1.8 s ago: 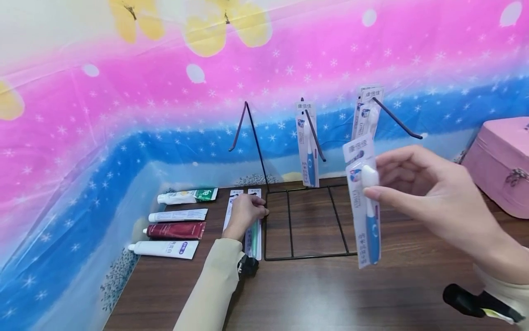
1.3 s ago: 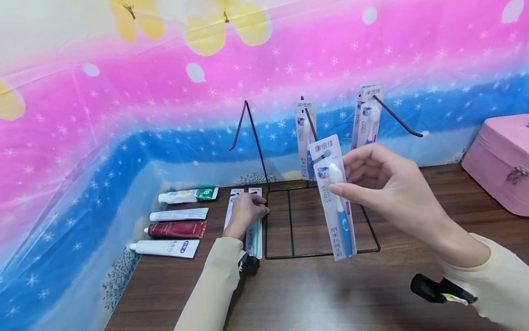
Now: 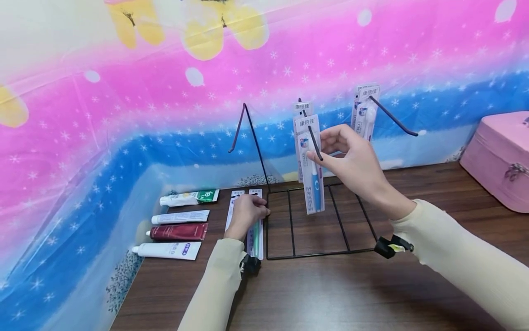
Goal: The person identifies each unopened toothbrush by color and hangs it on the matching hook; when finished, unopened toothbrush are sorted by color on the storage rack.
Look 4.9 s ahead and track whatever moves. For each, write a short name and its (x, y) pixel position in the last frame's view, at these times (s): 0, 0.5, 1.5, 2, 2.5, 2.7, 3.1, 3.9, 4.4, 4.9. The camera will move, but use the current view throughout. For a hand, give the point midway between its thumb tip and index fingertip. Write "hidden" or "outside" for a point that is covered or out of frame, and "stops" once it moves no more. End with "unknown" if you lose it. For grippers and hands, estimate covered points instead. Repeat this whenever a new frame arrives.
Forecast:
packaged blue toothbrush: (311, 165) (308, 155) (308, 151) stops
left hand: (264, 205) (264, 205) (264, 205) (264, 205) (265, 205) (265, 205) (264, 206) (262, 197) (249, 198) (251, 203)
right hand: (307, 147) (303, 138) (337, 176) (351, 198) (355, 210) (357, 216) (358, 220) stops

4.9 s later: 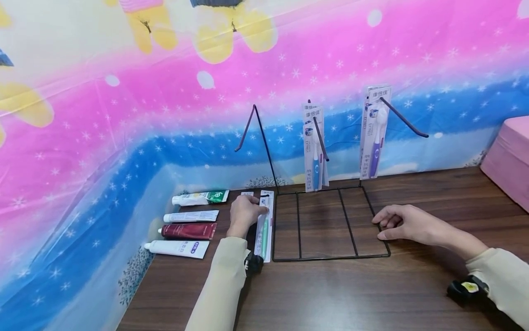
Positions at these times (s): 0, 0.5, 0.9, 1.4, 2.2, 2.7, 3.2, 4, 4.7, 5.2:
packaged green toothbrush: (265, 226) (266, 225) (267, 224) (261, 221) (271, 181) (262, 167) (257, 169) (257, 161) (261, 148) (257, 146)
left hand: (259, 204) (261, 203) (263, 204) (257, 202) (270, 171) (264, 163) (259, 165) (258, 157) (257, 148) (251, 165)

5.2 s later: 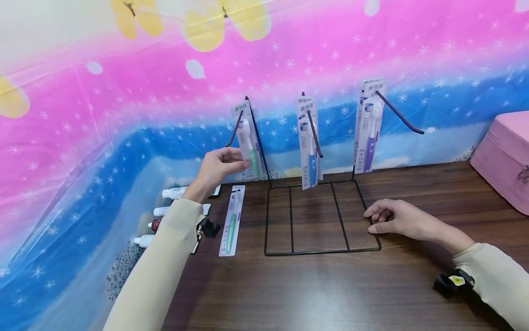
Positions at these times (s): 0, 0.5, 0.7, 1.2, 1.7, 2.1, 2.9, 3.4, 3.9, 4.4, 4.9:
left hand: (244, 160) (236, 181) (234, 186) (233, 194) (234, 198) (236, 195) (236, 175) (252, 158) (247, 152) (238, 149) (237, 145)

